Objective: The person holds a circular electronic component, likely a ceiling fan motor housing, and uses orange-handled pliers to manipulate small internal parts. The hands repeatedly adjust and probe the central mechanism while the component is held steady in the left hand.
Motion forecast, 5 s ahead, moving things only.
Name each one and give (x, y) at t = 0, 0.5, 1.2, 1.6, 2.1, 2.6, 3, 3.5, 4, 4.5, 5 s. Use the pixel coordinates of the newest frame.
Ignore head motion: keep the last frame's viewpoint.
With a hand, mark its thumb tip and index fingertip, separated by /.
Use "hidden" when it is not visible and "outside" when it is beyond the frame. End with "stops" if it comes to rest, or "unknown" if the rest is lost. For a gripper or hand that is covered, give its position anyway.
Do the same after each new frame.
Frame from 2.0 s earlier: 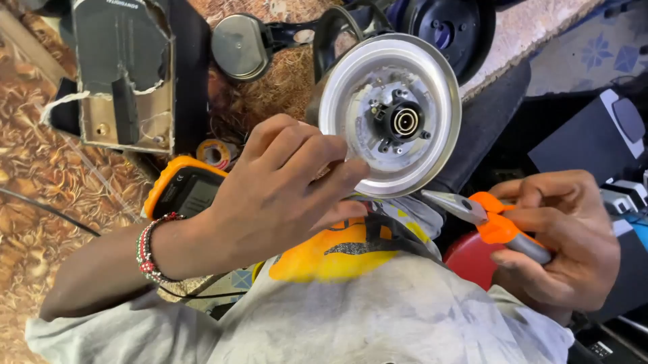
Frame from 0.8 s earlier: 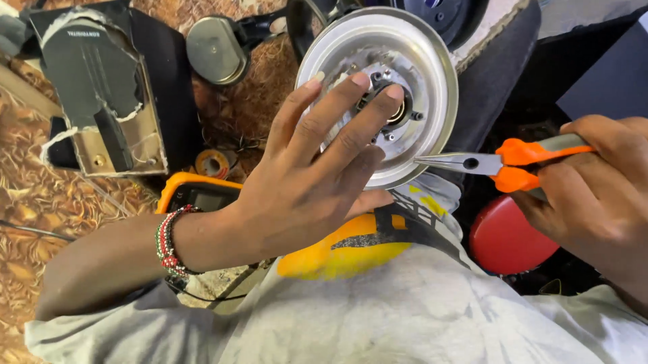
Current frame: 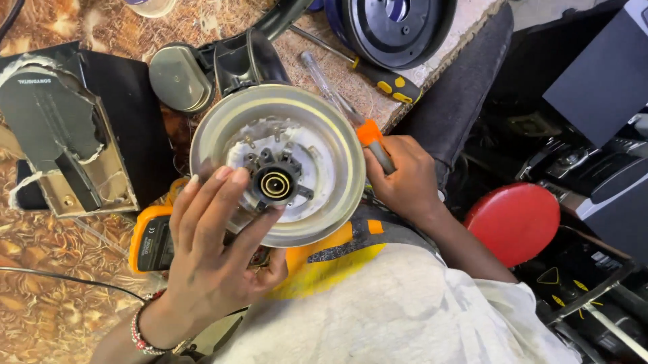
stainless steel electric kettle body with black handle: (277, 165) (287, 168) (272, 183) (272, 182) (276, 177) (276, 175) (278, 168) (281, 168) (277, 166) (281, 164) (282, 164)
orange and grey needle-nose pliers: (369, 132) (353, 103) stops
left hand: (279, 243)/(282, 206) (319, 247)/(281, 212) (301, 258)/(275, 223) (306, 250)/(281, 219) (307, 250)/(282, 218) (308, 247)/(281, 213) (307, 248)/(277, 215) (308, 252)/(285, 211) (302, 254)/(283, 212) (305, 250)/(286, 214) (307, 250)/(289, 209)
right hand: (368, 151)/(379, 152) (384, 147)/(379, 140) (298, 252)/(305, 217) (299, 252)/(299, 216) (310, 243)/(304, 208) (303, 242)/(304, 210) (303, 242)/(309, 204) (305, 242)/(310, 206) (301, 238)/(307, 202) (304, 239)/(309, 201) (303, 230)/(309, 200)

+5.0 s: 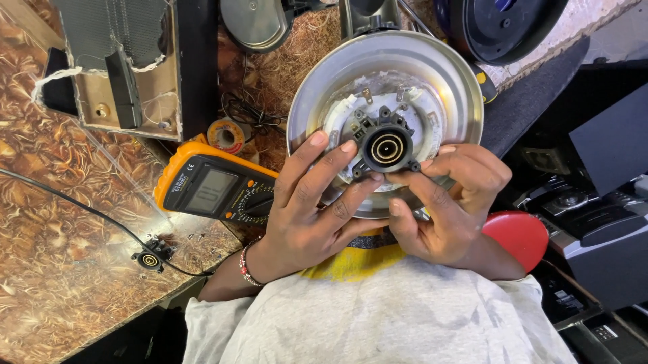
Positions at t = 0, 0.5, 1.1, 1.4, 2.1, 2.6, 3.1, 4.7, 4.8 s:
stainless steel electric kettle body with black handle: (385, 124) (366, 119) (388, 126) (396, 130) (398, 148) (388, 152) stops
orange and grey needle-nose pliers: (457, 84) (457, 84) (549, 115) (634, 223) (478, 237) (498, 223) (483, 235) (505, 199) (505, 198)
left hand: (385, 224)/(376, 176) (390, 211)/(350, 181) (396, 216)/(376, 188) (399, 223)/(382, 210) (382, 242)/(373, 211) (375, 239)/(370, 218) (373, 241)/(370, 217) (404, 240)/(394, 190) (404, 240)/(393, 190)
right hand: (396, 202)/(396, 172) (551, 119)/(521, 118) (558, 146)/(522, 121) (593, 249)/(549, 213) (542, 174)/(502, 177) (489, 148)/(450, 137) (505, 172)/(441, 135) unknown

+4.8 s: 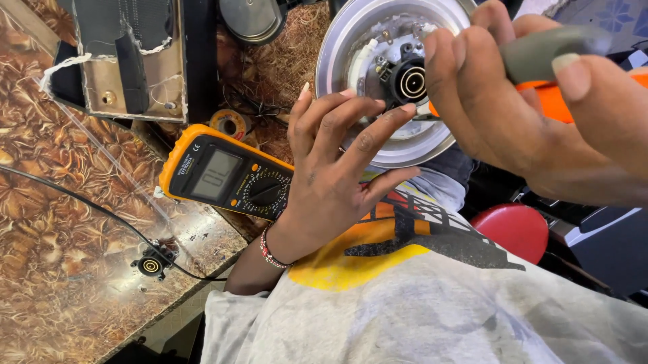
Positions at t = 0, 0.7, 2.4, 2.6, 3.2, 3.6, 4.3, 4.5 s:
stainless steel electric kettle body with black handle: (401, 77) (403, 79) (390, 78) (393, 68) (392, 61) stops
orange and grey needle-nose pliers: (521, 81) (499, 112) (528, 100) (535, 113) hidden hidden hidden hidden
left hand: (422, 170)/(409, 112) (422, 171)/(398, 117) (415, 170)/(384, 126) (414, 163)/(393, 118) (415, 157)/(389, 111) (407, 160)/(389, 109) (408, 153)/(392, 105) (407, 154)/(392, 105)
right hand: (521, 22)/(467, 24) (533, 42)/(449, 27) (547, 110)/(555, 93) (501, 133)/(484, 114) (387, 126)/(401, 96) (405, 163)/(413, 109) (410, 130)/(417, 104) (409, 132)/(417, 104)

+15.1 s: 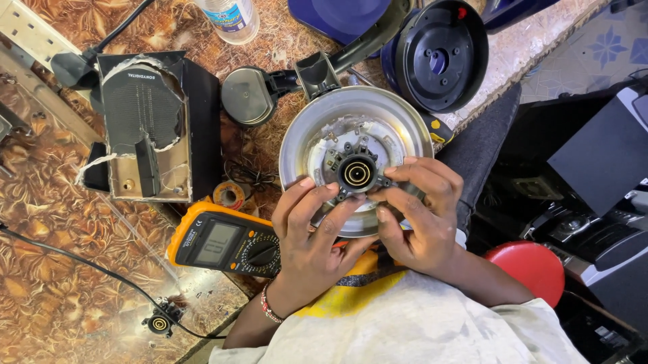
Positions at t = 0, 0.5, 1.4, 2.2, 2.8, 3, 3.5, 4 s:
stainless steel electric kettle body with black handle: (356, 162) (357, 161) (358, 159) (355, 163) (357, 159) (353, 160) (351, 174) (335, 179)
left hand: (377, 235)/(355, 199) (377, 238)/(359, 197) (370, 240)/(359, 195) (371, 242)/(353, 199) (384, 229)/(340, 205) (383, 235)/(325, 177) (373, 254)/(315, 177) (355, 258)/(305, 182)
right hand: (384, 210)/(374, 192) (384, 208)/(375, 191) (383, 213)/(383, 188) (382, 211)/(378, 192) (399, 194)/(407, 168) (382, 190)/(386, 146) (376, 205)/(378, 162) (369, 217)/(384, 165)

